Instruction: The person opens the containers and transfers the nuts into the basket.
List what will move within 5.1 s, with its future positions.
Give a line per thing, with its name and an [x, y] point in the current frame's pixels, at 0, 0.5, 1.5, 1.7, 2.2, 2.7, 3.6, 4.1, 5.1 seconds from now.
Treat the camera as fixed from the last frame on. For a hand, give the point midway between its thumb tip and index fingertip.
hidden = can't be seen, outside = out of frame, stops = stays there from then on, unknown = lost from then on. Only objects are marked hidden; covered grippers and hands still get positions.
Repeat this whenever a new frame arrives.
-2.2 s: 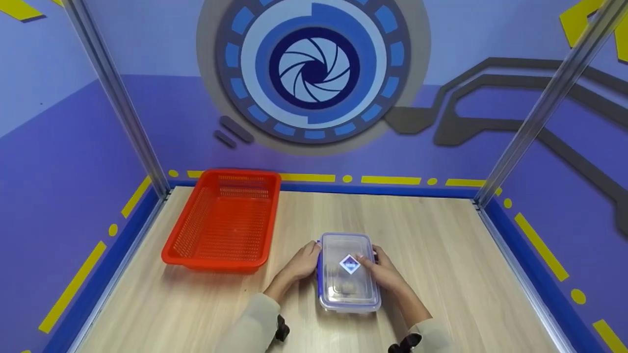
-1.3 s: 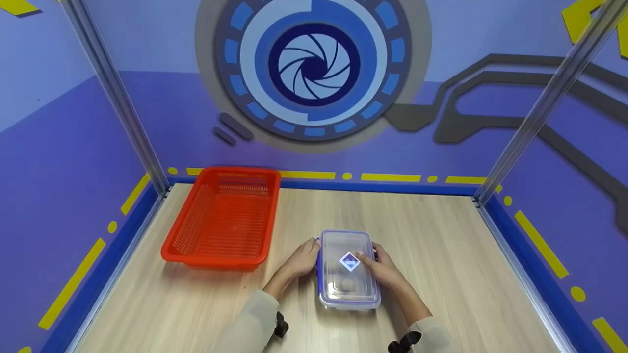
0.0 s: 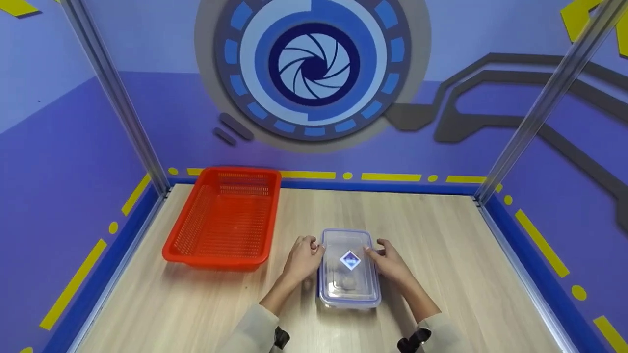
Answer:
left hand: [323, 246] [327, 256] stops
right hand: [375, 248] [378, 263] [377, 270] stops

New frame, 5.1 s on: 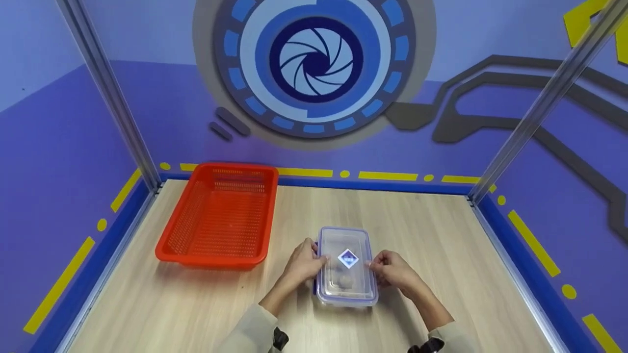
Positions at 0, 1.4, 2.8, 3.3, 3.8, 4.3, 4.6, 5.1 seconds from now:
clear plastic lid with blue rim: [346, 264] [367, 250] [413, 224] [432, 226] [426, 240] [433, 252] [433, 260] [431, 267]
left hand: [326, 257] [343, 242] [392, 214] [397, 219] [401, 238] [408, 249] [408, 257] [404, 265]
right hand: [374, 269] [393, 253] [443, 224] [460, 226] [452, 239] [455, 255] [457, 263] [456, 268]

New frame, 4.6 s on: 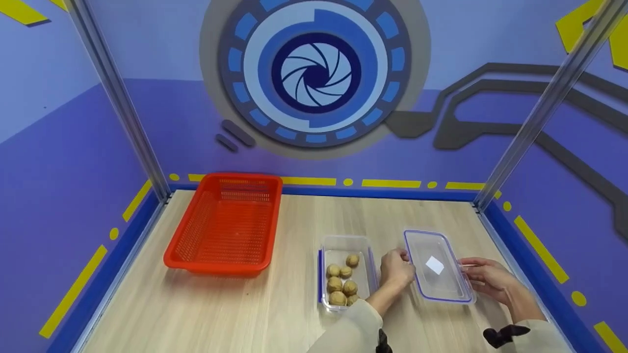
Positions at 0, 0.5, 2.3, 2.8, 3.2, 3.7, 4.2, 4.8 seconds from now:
right hand: [461, 269] [461, 275] [457, 278] [458, 277] [456, 274] [446, 265] [402, 267] [381, 264]

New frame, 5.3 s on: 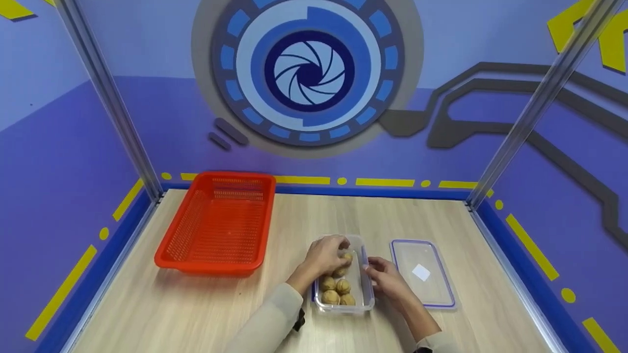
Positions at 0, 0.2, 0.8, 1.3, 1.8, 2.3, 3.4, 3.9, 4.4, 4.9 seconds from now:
walnut: [346, 259] [346, 258] [347, 257] [346, 257] [348, 253] [345, 248] [254, 218] [247, 213] [251, 215] hidden
left hand: [352, 256] [352, 258] [351, 258] [351, 259] [352, 255] [349, 251] [259, 221] [251, 215] stops

